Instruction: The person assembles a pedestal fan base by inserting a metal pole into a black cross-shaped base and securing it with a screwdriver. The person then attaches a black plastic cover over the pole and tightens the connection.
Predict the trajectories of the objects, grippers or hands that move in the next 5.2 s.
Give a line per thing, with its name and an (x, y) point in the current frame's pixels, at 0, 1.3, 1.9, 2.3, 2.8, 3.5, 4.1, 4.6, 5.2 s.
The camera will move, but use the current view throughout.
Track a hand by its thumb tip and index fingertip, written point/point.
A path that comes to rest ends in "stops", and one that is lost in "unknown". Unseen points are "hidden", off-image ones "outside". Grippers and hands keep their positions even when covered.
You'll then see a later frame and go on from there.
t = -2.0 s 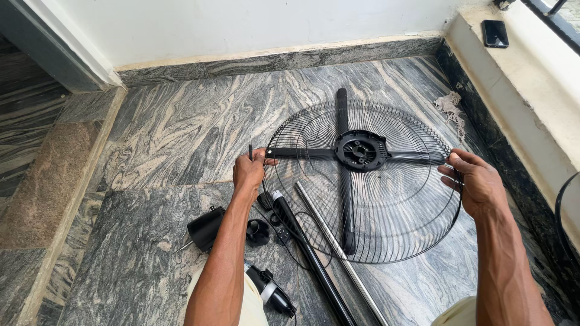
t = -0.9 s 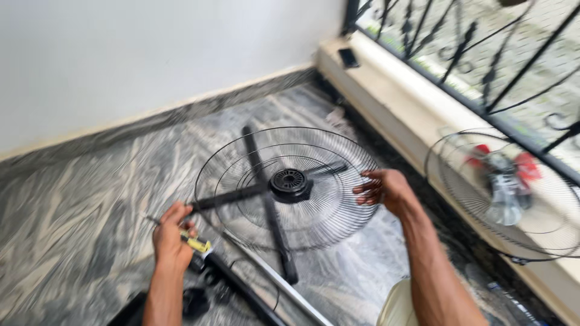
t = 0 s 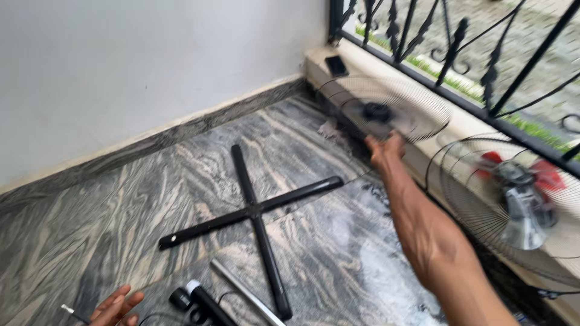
round black wire fan grille: (379, 110) (158, 280) stops
yellow and black screwdriver: (77, 315) outside (173, 312) (178, 317) (175, 318) (147, 325) (188, 295) (208, 304) (235, 304)
black tube with flange and white collar: (213, 308) (213, 308) (213, 308) (213, 308) (213, 308) (213, 308) (213, 308) outside (168, 275)
left hand: (121, 294)/(128, 284) (178, 263)/(193, 255) (170, 274)/(176, 276) (176, 276)/(180, 277) (173, 273)/(182, 279) (173, 271)/(176, 288) (212, 286)/(213, 275) outside (178, 282)/(173, 287)
right hand: (391, 130)/(390, 133) outside (210, 296)/(219, 283) (210, 302)/(223, 292) (212, 301)/(226, 290) (226, 267)/(225, 265) (263, 231)/(266, 224) (265, 237)/(264, 226) (263, 241)/(264, 235)

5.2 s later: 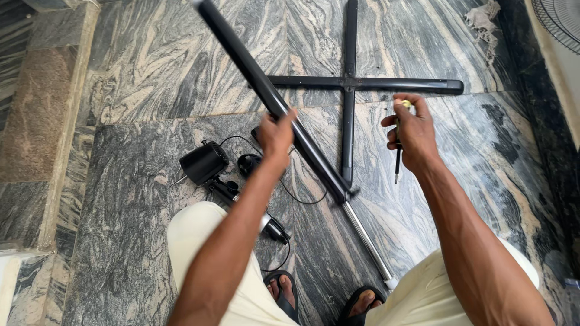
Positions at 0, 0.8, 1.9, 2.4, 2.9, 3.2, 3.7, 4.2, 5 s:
yellow and black screwdriver: (401, 140) (371, 185) (369, 205) stops
black tube with flange and white collar: (276, 107) (240, 87) (167, 100) (166, 86) (139, 75) (149, 77) (141, 82) (129, 71) (159, 77)
chrome pole with white end cap: (358, 226) (358, 226) hidden hidden (265, 109) (278, 138) (323, 132) (303, 130) (323, 125)
left hand: (294, 114)/(285, 118) (218, 71)/(233, 78) (166, 76)/(179, 77) (163, 75)/(181, 67) (144, 70)/(157, 62) (163, 58)/(172, 62) (173, 61)/(172, 69) (191, 58)/(176, 63) (196, 59)/(193, 62)
right hand: (397, 103)/(397, 100) (370, 185)/(372, 180) unknown

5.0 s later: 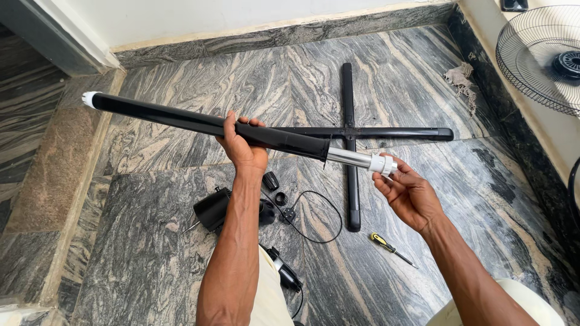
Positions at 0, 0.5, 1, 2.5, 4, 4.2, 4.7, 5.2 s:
black tube with flange and white collar: (210, 125) (215, 120) (226, 123) (246, 121) (270, 111) (305, 117) (430, 248) (438, 283)
chrome pole with white end cap: (353, 159) (360, 168) (362, 168) (324, 144) (397, 187) (385, 203) hidden hidden
left hand: (231, 114)/(224, 117) (236, 111)/(225, 112) (235, 109)/(221, 111) (220, 108)/(236, 109) (302, 118)/(278, 107) (349, 149)/(326, 126) (421, 253)/(418, 216) (421, 267)/(424, 236)
right hand: (393, 171)/(382, 156) (393, 187)/(385, 169) (394, 181)/(387, 169) (380, 156)/(369, 141) (404, 185)/(407, 180) (392, 197)/(390, 193) (419, 245)/(409, 234) (445, 259)/(434, 249)

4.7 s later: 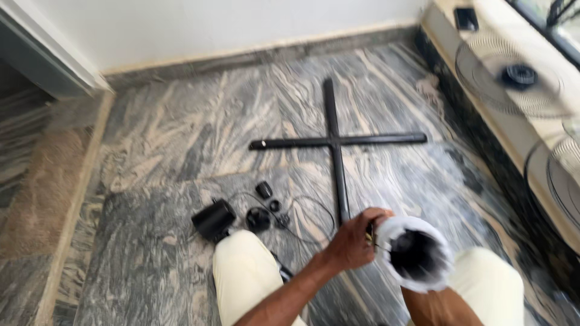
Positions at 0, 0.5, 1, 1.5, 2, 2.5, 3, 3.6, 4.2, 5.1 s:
black tube with flange and white collar: (394, 243) (401, 272) (402, 275) (396, 270) (302, 164) (244, 132) (248, 135) (253, 158) stops
chrome pole with white end cap: hidden hidden hidden hidden (391, 209) (383, 150) (372, 157) (338, 182) (340, 187) (342, 188)
left hand: (388, 248)/(381, 214) (388, 260)/(386, 231) (384, 258)/(384, 231) (380, 256)/(382, 229) (356, 193)/(354, 176) (264, 131)/(254, 121) (249, 133)/(240, 120) (238, 141)/(244, 145) (236, 137)/(242, 140) (245, 144)/(246, 148)
right hand: (394, 245)/(384, 235) (417, 255)/(407, 247) (410, 242)/(401, 237) (393, 222)/(385, 220) (394, 200)/(384, 200) (401, 150)/(398, 143) (385, 158)/(380, 152) (344, 193)/(344, 173) (355, 193)/(347, 179) (352, 186)/(347, 186)

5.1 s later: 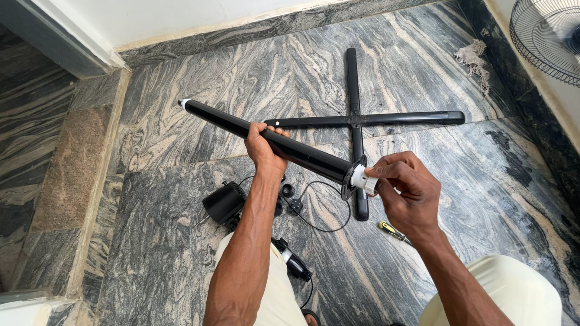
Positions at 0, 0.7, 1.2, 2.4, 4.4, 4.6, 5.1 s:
black tube with flange and white collar: (270, 140) (267, 141) (267, 141) (256, 137) (308, 110) (286, 94) (276, 127)
chrome pole with white end cap: (363, 179) (358, 170) (353, 167) (354, 168) outside outside (135, 107)
left hand: (264, 125)/(265, 128) (256, 123)/(259, 128) (258, 123)/(261, 129) (254, 123)/(254, 126) (339, 145)/(324, 132) (342, 137)/(323, 119) (315, 125)/(307, 119)
right hand: (375, 178)/(369, 178) (363, 183)/(364, 166) (353, 182)/(359, 162) (357, 180)/(361, 161) (359, 182)/(353, 186) (374, 174)/(367, 178) (419, 146)/(405, 145)

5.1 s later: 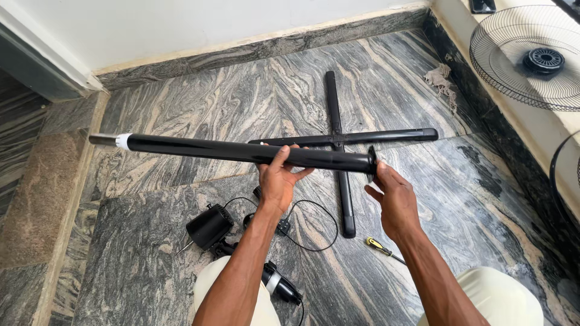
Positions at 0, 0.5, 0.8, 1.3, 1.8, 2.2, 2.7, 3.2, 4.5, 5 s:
yellow and black screwdriver: (385, 251) (385, 251) (385, 251) (385, 251) (385, 251) (385, 251) (385, 251) (360, 179) (368, 166) (368, 166)
black tube with flange and white collar: (249, 153) (221, 153) (215, 152) (187, 144) (162, 115) (194, 123) (263, 102) (303, 96) (346, 102) (350, 96)
chrome pole with white end cap: (103, 139) (97, 193) (88, 194) (4, 162) (81, 93) (126, 52) (169, 13) (245, 11) hidden hidden
left hand: (287, 149)/(279, 143) (229, 139)/(238, 136) (225, 138)/(233, 134) (219, 134)/(199, 125) (210, 109)/(175, 102) (264, 129)/(237, 118) (315, 138)/(302, 127) (338, 132)/(332, 124) (341, 145)/(341, 134) (339, 146)/(342, 132)
right hand: (383, 166)/(371, 165) (411, 158)/(406, 150) (485, 188)/(478, 181) outside (435, 308)/(430, 311) (443, 230)/(438, 231) (429, 176)/(429, 173) (364, 194)/(365, 186) (363, 108)/(364, 98) (342, 99)/(347, 87)

